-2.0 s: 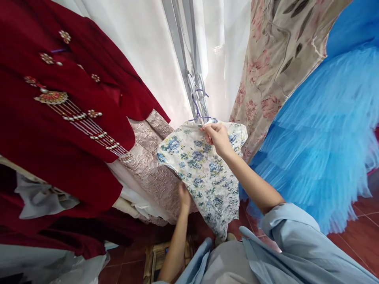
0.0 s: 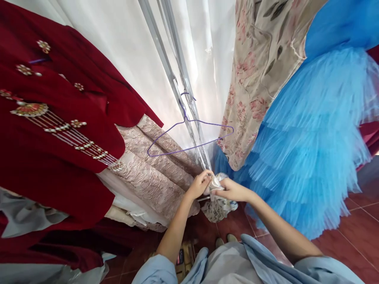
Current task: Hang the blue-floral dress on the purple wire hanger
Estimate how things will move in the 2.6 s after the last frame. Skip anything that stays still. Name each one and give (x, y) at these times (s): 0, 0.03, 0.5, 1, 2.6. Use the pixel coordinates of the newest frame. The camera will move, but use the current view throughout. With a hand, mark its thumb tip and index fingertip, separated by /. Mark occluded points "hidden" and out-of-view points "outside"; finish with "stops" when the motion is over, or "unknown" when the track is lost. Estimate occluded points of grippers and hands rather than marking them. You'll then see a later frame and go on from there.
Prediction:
white dress with blue floral print: (217, 199) (218, 200) (232, 195) (241, 187) (201, 161)
left hand: (211, 178)/(214, 177) (212, 183)/(217, 181) (223, 195)/(226, 190) (179, 195)/(179, 193) (153, 146)/(161, 148)

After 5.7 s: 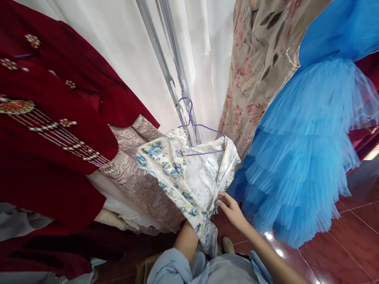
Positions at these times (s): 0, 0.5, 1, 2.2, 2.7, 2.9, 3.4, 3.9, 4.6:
white dress with blue floral print: (191, 180) (191, 175) (200, 171) (195, 157) (195, 160) (196, 162) (202, 167) stops
right hand: (218, 200)/(216, 198) (218, 160)/(222, 154) (210, 134)/(208, 128) (212, 164)/(209, 153) (217, 188)/(214, 182) (213, 193)/(213, 191) (211, 194)/(212, 199) (208, 163)/(207, 160) (193, 137)/(197, 137)

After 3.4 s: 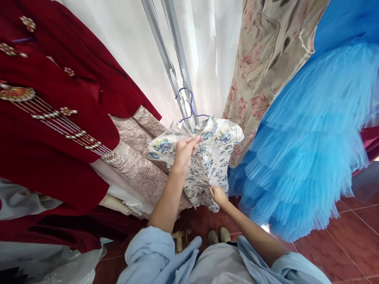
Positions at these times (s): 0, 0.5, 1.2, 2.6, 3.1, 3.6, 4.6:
white dress with blue floral print: (201, 160) (200, 159) (202, 158) (204, 164) (198, 163) (202, 169) (208, 205)
left hand: (201, 138)/(201, 144) (197, 132)/(199, 137) (197, 133)/(198, 140) (197, 147)/(186, 140) (154, 140)/(158, 135) unknown
right hand: (209, 187)/(210, 192) (207, 157)/(206, 153) (192, 130)/(196, 130) (196, 128)/(209, 129) (237, 123)/(238, 119) (232, 146)/(233, 143) (215, 183)/(212, 188)

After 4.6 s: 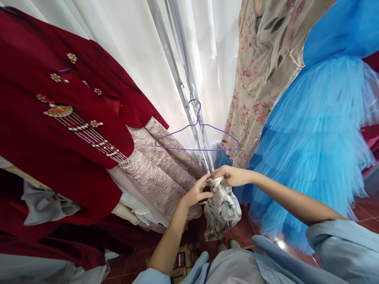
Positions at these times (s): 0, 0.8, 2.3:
white dress with blue floral print: (221, 207) (221, 187) (175, 171)
left hand: (213, 195)/(214, 181) (176, 179)/(177, 177) (153, 124)/(151, 126)
right hand: (226, 185)/(223, 190) (256, 153)/(255, 153) (225, 143)/(222, 140)

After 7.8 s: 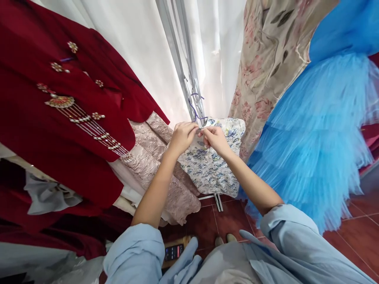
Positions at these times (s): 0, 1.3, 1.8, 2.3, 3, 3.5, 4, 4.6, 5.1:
white dress with blue floral print: (210, 160) (207, 162) (217, 157) (235, 179) (238, 164) (226, 161) (190, 164) (209, 159) (203, 153)
left hand: (198, 128)/(200, 130) (160, 150)/(168, 145) (182, 164)/(186, 169) (230, 180)/(232, 183) (214, 195)/(215, 197) (193, 187)/(195, 186) (146, 128)/(146, 129) (169, 138)/(171, 140) (155, 131)/(156, 133)
right hand: (201, 130)/(200, 137) (201, 180)/(201, 172) (198, 189)/(197, 172) (227, 192)/(233, 194) (246, 120)/(249, 120) (228, 119)/(230, 120) (223, 126)/(224, 129) (225, 124)/(231, 128) (220, 121)/(232, 125)

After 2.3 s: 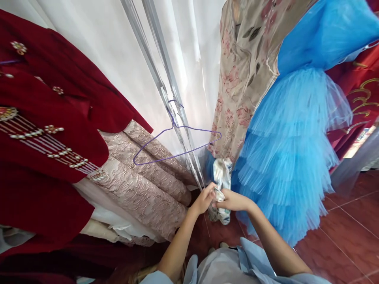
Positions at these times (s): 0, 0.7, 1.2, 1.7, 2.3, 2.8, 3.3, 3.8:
white dress with blue floral print: (221, 189) (222, 175) (211, 172) (173, 177) (193, 171) (187, 164) (190, 169) (182, 170)
purple wire hanger: (176, 140) (176, 140) (176, 140) (176, 140) (176, 140) (176, 130) (180, 132) (175, 134)
left hand: (215, 192)/(218, 194) (199, 211)/(200, 213) (177, 203)/(179, 202) (121, 140)/(121, 141) (147, 150)/(151, 152) (131, 144)/(134, 145) (166, 118)/(167, 123) (133, 153)/(135, 152)
right hand: (214, 205)/(220, 206) (228, 129)/(230, 128) (210, 128)/(213, 128) (206, 135)/(208, 138) (207, 133)/(214, 136) (203, 130)/(215, 133) (204, 132)/(216, 134) (202, 133)/(216, 134)

